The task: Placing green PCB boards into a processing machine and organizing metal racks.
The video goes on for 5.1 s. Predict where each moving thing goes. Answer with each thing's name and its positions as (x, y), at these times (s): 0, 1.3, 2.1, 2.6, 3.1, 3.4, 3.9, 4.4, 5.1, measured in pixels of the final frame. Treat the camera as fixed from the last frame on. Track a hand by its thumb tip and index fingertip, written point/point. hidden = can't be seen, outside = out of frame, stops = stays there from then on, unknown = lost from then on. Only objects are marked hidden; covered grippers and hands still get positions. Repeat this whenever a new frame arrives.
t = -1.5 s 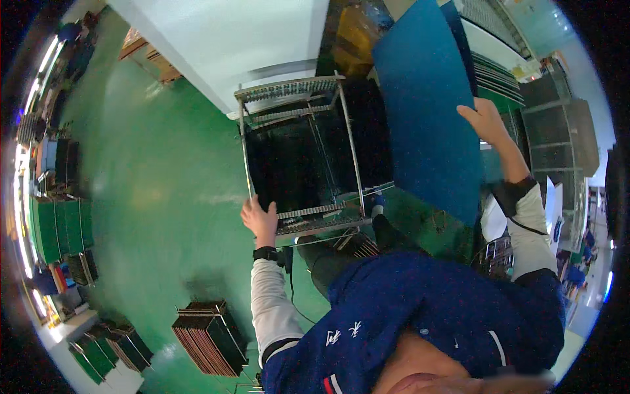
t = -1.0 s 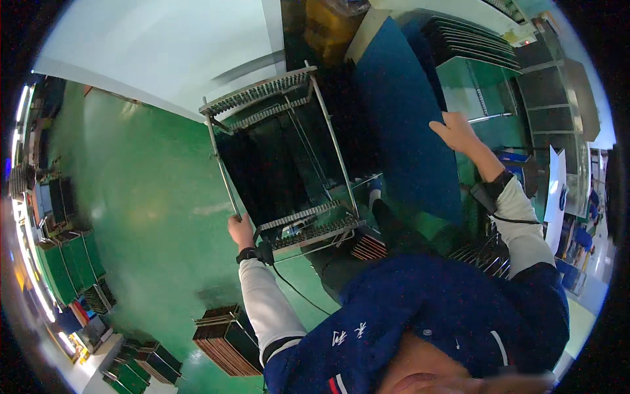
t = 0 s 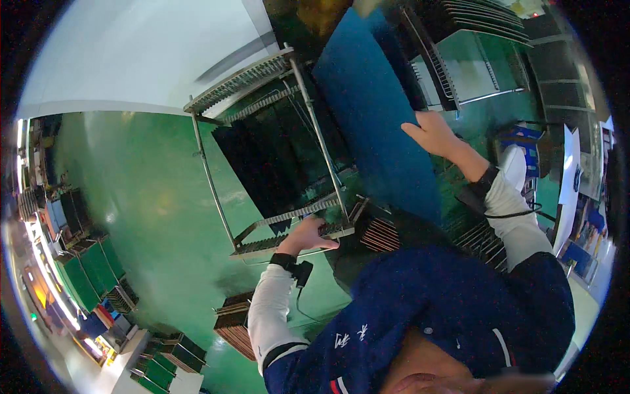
blue PCB board: (377, 118) (315, 125) hidden hidden hidden hidden hidden hidden hidden
slotted metal rack: (268, 161) (274, 149) (272, 157) (274, 157) (273, 155) (274, 156) (320, 100) (539, 55) (599, 118)
left hand: (334, 247)/(326, 226) (333, 242)/(330, 213) (336, 240)/(331, 215) (346, 233)/(333, 215) (234, 188)/(218, 192) (233, 193)/(238, 198) (234, 202)/(250, 210) (382, 122)/(392, 179) (540, 56)/(519, 122)
right hand: (405, 126)/(419, 129) (325, 154)/(330, 157) (321, 127)/(316, 142) (327, 131)/(327, 146) (330, 136)/(330, 150) (334, 129)/(335, 145) (437, 120)/(429, 144) (573, 164)/(557, 177) (583, 252)/(571, 258)

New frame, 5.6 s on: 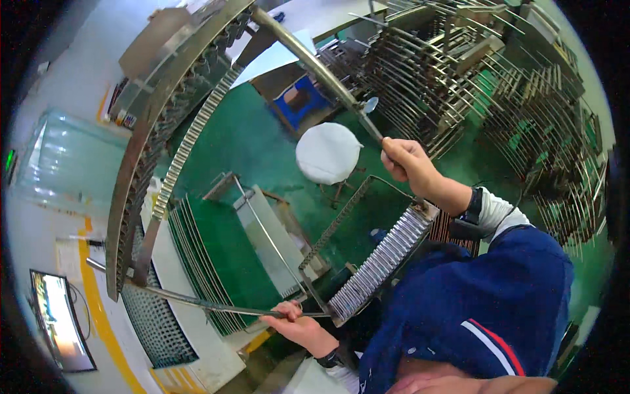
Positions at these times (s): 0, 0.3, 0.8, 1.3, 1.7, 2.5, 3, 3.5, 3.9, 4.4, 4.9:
slotted metal rack: (256, 182) (273, 165) (332, 187) (358, 271) (429, 300) (549, 101) (593, 137) (603, 145) (597, 156) (595, 144) (592, 141)
left hand: (260, 319)/(287, 317) (250, 304)/(277, 303) (263, 242)/(285, 245) (268, 200)/(295, 203) (298, 127)/(338, 146) outside unknown
right hand: (388, 141)/(393, 166) (430, 150)/(428, 175) (485, 227)/(469, 232) (499, 313)/(484, 294) (522, 362)/(513, 339) unknown

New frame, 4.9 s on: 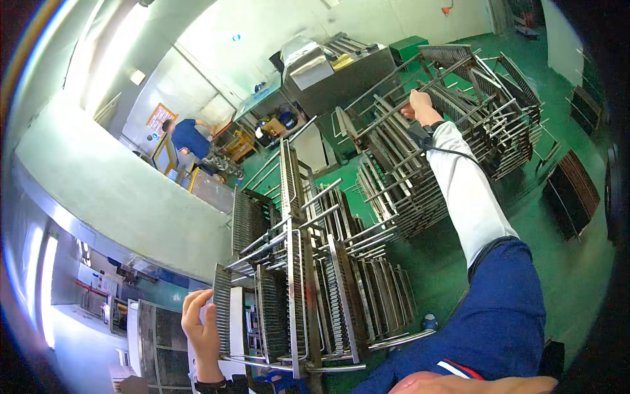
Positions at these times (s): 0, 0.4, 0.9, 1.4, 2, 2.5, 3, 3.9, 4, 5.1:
slotted metal rack: (404, 97) (419, 97) (419, 97) (419, 97) (419, 97) (419, 97) hidden hidden hidden hidden
left hand: (212, 304)/(210, 296) (229, 324)/(223, 306) (276, 381)/(295, 367) outside outside outside (482, 386)/(481, 380) outside outside outside
right hand: (412, 87)/(408, 98) (426, 118)/(421, 137) (494, 332)/(484, 340) outside unknown

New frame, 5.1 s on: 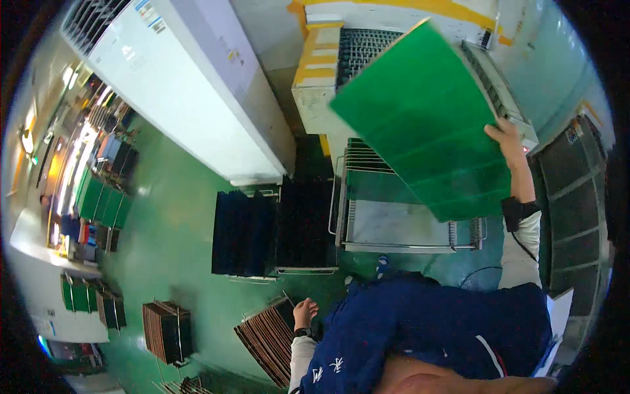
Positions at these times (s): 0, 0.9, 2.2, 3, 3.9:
green PCB board: (428, 123) (414, 60) (406, 45) (407, 40) (407, 40)
left hand: (308, 299)/(312, 301) (319, 301)/(321, 303) (328, 313)/(332, 317) (323, 286)/(325, 288) (325, 319)/(328, 319)
right hand: (486, 129)/(485, 127) (442, 82)/(443, 84) (400, 62)/(403, 54) (415, 157)/(411, 152) (409, 176)/(412, 170)

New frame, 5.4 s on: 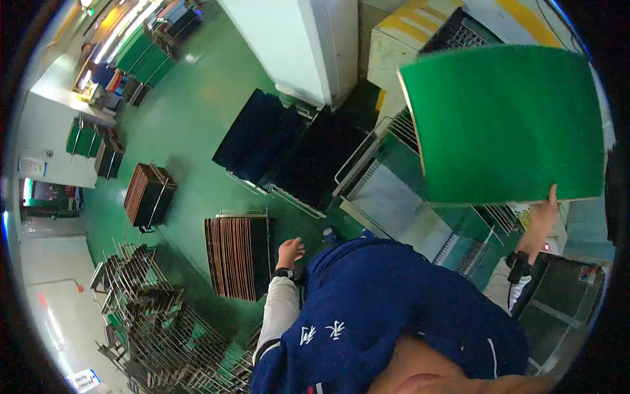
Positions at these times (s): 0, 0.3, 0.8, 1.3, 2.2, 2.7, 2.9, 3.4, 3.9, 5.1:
green PCB board: (504, 126) (503, 113) (515, 112) (518, 106) (518, 91) (517, 97) (513, 76) stops
green PCB board: (408, 167) (408, 167) (408, 167) (408, 167) (408, 167) (408, 167) (408, 167) (423, 187) (424, 184) (433, 184)
left hand: (299, 239)/(301, 241) (300, 238)/(301, 241) (291, 245)/(293, 248) (291, 246)/(293, 249) (296, 252)/(297, 254) (297, 248)/(298, 250) (299, 247)/(301, 250) (302, 255)/(304, 256) (302, 250)/(305, 252) (296, 284)/(300, 279)
right hand: (537, 194)/(549, 184) (535, 180)/(532, 179) (528, 163)/(524, 163) (526, 149)/(514, 146) (505, 114)/(512, 105) (508, 117)/(514, 108) (491, 141)/(492, 133) (445, 202)/(449, 193) (446, 199)/(453, 191) (456, 191)/(464, 186)

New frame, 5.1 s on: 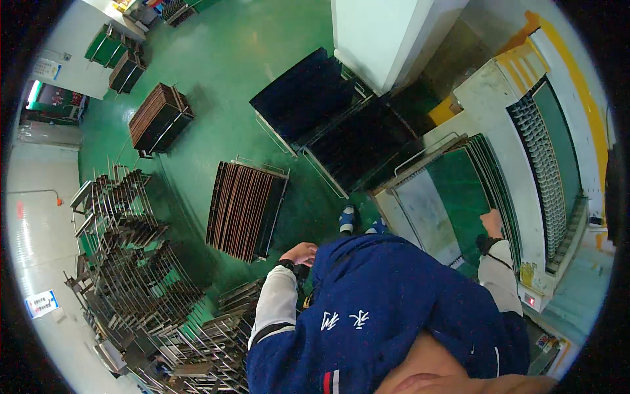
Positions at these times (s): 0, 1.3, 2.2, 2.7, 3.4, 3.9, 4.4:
green PCB board: (463, 202) (465, 199) (461, 198) (456, 192) (471, 195) (554, 208) (544, 190)
left hand: (317, 257)/(320, 252) (317, 253)/(315, 250) (317, 249)/(317, 250) (291, 182)/(295, 183) (339, 231)/(353, 235) (447, 192)/(447, 209) (384, 171)/(389, 178)
right hand: (484, 217)/(491, 214) (487, 210)/(492, 210) (487, 211)/(489, 210) (482, 209)/(486, 206) (496, 216)/(502, 214) (562, 261)/(563, 255) (543, 238)/(542, 234)

